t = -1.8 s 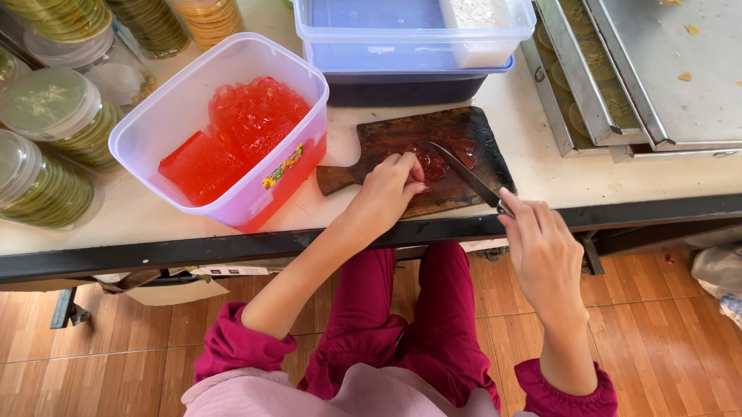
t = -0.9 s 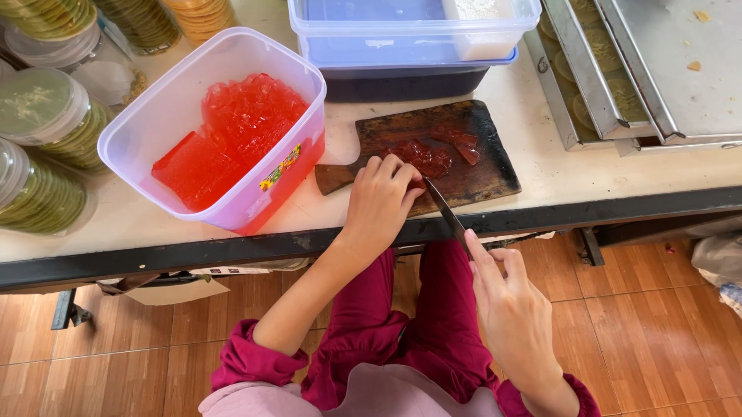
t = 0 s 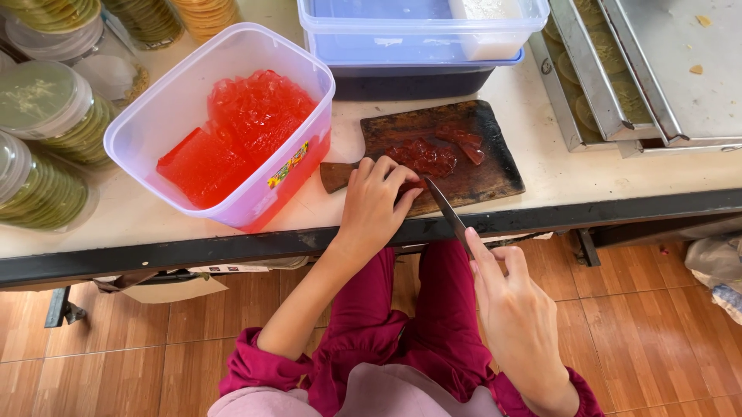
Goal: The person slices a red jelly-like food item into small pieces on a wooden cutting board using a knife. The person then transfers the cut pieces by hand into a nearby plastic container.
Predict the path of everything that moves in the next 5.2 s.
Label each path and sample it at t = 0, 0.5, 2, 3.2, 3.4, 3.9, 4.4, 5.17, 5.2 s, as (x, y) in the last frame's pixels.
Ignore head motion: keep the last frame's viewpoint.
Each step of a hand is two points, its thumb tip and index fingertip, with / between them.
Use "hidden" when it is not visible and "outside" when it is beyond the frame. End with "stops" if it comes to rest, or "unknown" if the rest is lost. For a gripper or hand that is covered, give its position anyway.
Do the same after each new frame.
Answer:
kitchen knife: (453, 219) (449, 218) (432, 214) (436, 225) (423, 218) (435, 225) (423, 227) (447, 194) (448, 190)
left hand: (416, 188)/(413, 182) (415, 188)/(411, 181) (401, 192)/(400, 184) (384, 195)/(386, 186) (383, 194)/(384, 187) (381, 193)/(381, 190) (381, 192)/(381, 189) (408, 151)/(408, 146) (410, 149)/(410, 143)
right hand: (475, 272)/(470, 232) (476, 273)/(466, 232) (457, 263)/(447, 227) (464, 281)/(455, 238) (447, 267)/(436, 228) (465, 281)/(455, 239) (455, 279)/(443, 239) (481, 199)/(469, 191) (480, 196)/(468, 187)

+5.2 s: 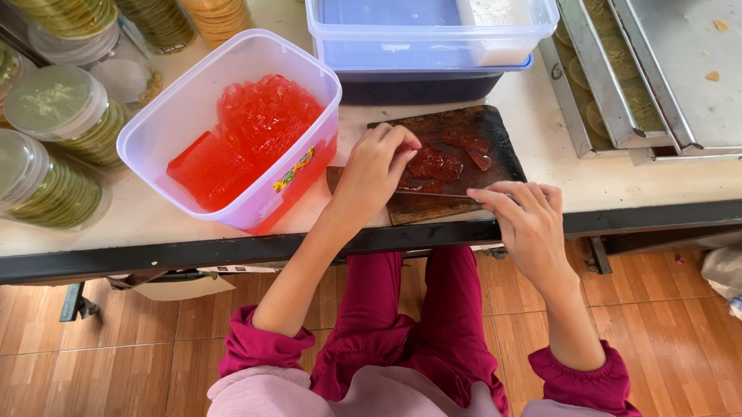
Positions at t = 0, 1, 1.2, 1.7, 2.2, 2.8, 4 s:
kitchen knife: (452, 196) (470, 172) (468, 174) (452, 187) (460, 168) (483, 181) (457, 210)
red jelly strip: (479, 156) (477, 157) (480, 148) (494, 115) (481, 116) (435, 185) (432, 187)
pile of diced red jelly: (436, 163) (436, 163) (436, 163) (436, 163) (436, 150) (420, 154) (420, 154)
left hand: (415, 155)/(415, 149) (466, 165)/(469, 151) (474, 159)/(474, 149) (494, 120)/(487, 121) (475, 123)/(470, 122) (440, 189)/(430, 182) (433, 189)/(428, 188)
right hand: (485, 202)/(473, 193) (500, 182)/(488, 168) (499, 182)/(487, 169) (490, 193)/(475, 182) (486, 173)/(476, 161) (515, 206)/(513, 188) (479, 264)/(471, 223)

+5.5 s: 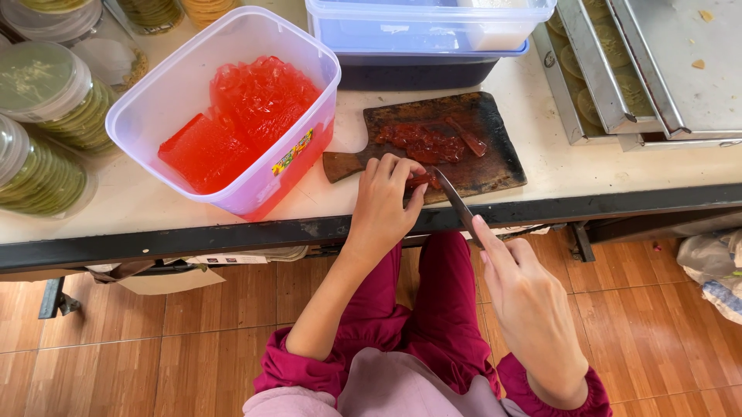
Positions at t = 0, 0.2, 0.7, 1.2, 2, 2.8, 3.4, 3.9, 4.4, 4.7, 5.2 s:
kitchen knife: (461, 208) (452, 206) (454, 218) (445, 207) (445, 211) (447, 215) (439, 221) (423, 209) (481, 202) (462, 190) (470, 157)
pile of diced red jelly: (423, 140) (423, 140) (423, 140) (423, 140) (423, 140) (423, 140) (423, 140) (423, 140) (423, 140) (423, 140) (443, 136)
left hand: (421, 185)/(421, 173) (421, 185)/(419, 176) (419, 184)/(419, 177) (406, 184)/(407, 178) (397, 184)/(399, 180) (392, 189)/(391, 181) (389, 189)/(389, 184) (389, 190)/(388, 184) (400, 177)/(388, 177) (414, 166)/(400, 157) (442, 118)/(435, 115)
right hand: (486, 264)/(477, 220) (477, 261)/(469, 220) (480, 272)/(471, 229) (472, 262)/(462, 219) (471, 265)/(460, 222) (474, 269)/(464, 224) (469, 275)/(457, 232) (453, 259)/(440, 217) (525, 209)/(503, 198) (495, 192)/(487, 188) (496, 162)/(485, 149)

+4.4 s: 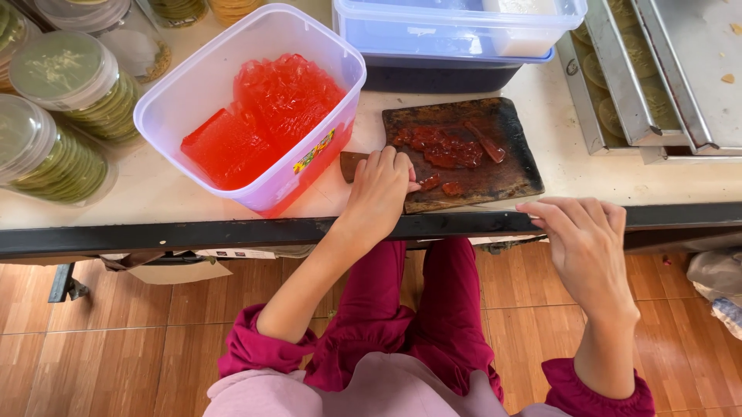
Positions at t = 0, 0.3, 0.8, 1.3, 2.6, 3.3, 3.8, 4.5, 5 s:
kitchen knife: (499, 210) (479, 196) (489, 164) (495, 167) (509, 170) (491, 206) (482, 210) (488, 218) (479, 205)
red jelly strip: (490, 146) (490, 146) (490, 146) (497, 148) (468, 154) (447, 177) (447, 176) (443, 177) (437, 175)
pile of diced red jelly: (442, 146) (442, 146) (457, 144) (447, 147) stops
left hand: (417, 180)/(405, 180) (431, 170)/(418, 160) (463, 122)/(456, 119) (488, 151)/(497, 137) (473, 163)/(462, 152) (438, 186)/(434, 179) (447, 178)/(444, 173) (442, 180)/(438, 174) (453, 188)/(442, 160)
right hand: (544, 219)/(522, 207) (514, 200)/(506, 195) (516, 170)/(505, 156) (526, 174)/(517, 165) (533, 179)/(522, 167) (520, 258)/(515, 222) (509, 260)/(502, 226) (517, 269)/(508, 230) (507, 254)/(498, 218)

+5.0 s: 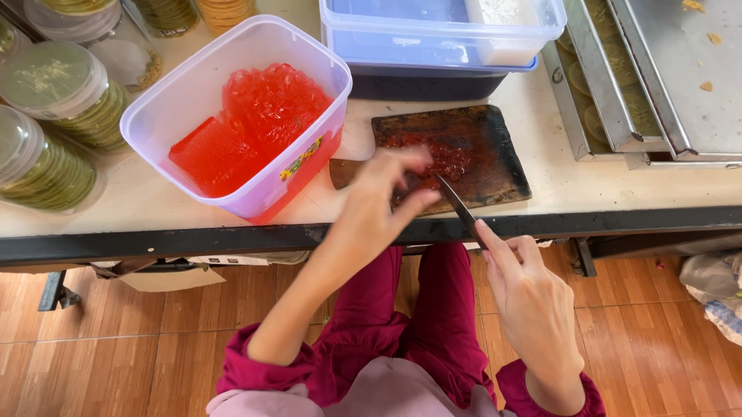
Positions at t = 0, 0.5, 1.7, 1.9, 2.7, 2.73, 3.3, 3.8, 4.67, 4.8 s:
kitchen knife: (464, 212) (467, 227) (460, 220) (455, 218) (446, 218) (445, 217) (446, 224) (439, 232) (414, 232) (418, 239)
red jelly strip: (420, 183) (446, 180) (425, 184) (423, 185) (417, 188) stops
left hand: (435, 196)/(425, 168) (446, 219)/(450, 180) (424, 189)/(425, 182) (424, 187)/(425, 183) (418, 194)/(419, 187) (418, 193)/(419, 187) (407, 199)/(407, 191) (396, 204)/(396, 198) stops
right hand: (491, 261)/(482, 225) (490, 261)/(483, 226) (489, 264)/(479, 230) (482, 260)/(472, 226) (477, 262)/(467, 228) (475, 261)/(466, 226) (485, 273)/(476, 235) (487, 284)/(475, 244) (465, 273)/(450, 236) (474, 281)/(455, 244)

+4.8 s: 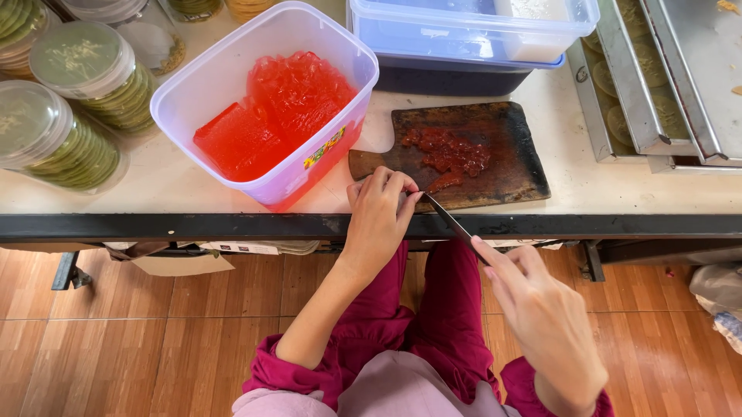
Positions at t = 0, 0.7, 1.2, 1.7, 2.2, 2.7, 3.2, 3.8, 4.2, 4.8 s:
kitchen knife: (457, 228) (502, 129) (488, 133) stops
pile of diced red jelly: (449, 151) (449, 151) (458, 152) (439, 146) (441, 159) (453, 154) (461, 153) (460, 156) (470, 148) (479, 139)
left hand: (417, 195)/(414, 192) (427, 200)/(440, 148) (446, 150)/(446, 136) (416, 107)/(427, 104) (419, 117)/(425, 107) (428, 184)/(431, 120) (451, 187)/(436, 131) (473, 165)/(466, 132) (475, 137)/(470, 120) (475, 128)/(474, 116)
right hand: (494, 277)/(475, 239) (512, 146)/(507, 133) (443, 187)/(445, 176) (415, 190)/(416, 188) (439, 178)/(445, 152) (471, 189)/(483, 140) (461, 180)/(460, 139) (463, 153)/(454, 138) (481, 139)/(472, 127) (491, 137)/(480, 127)

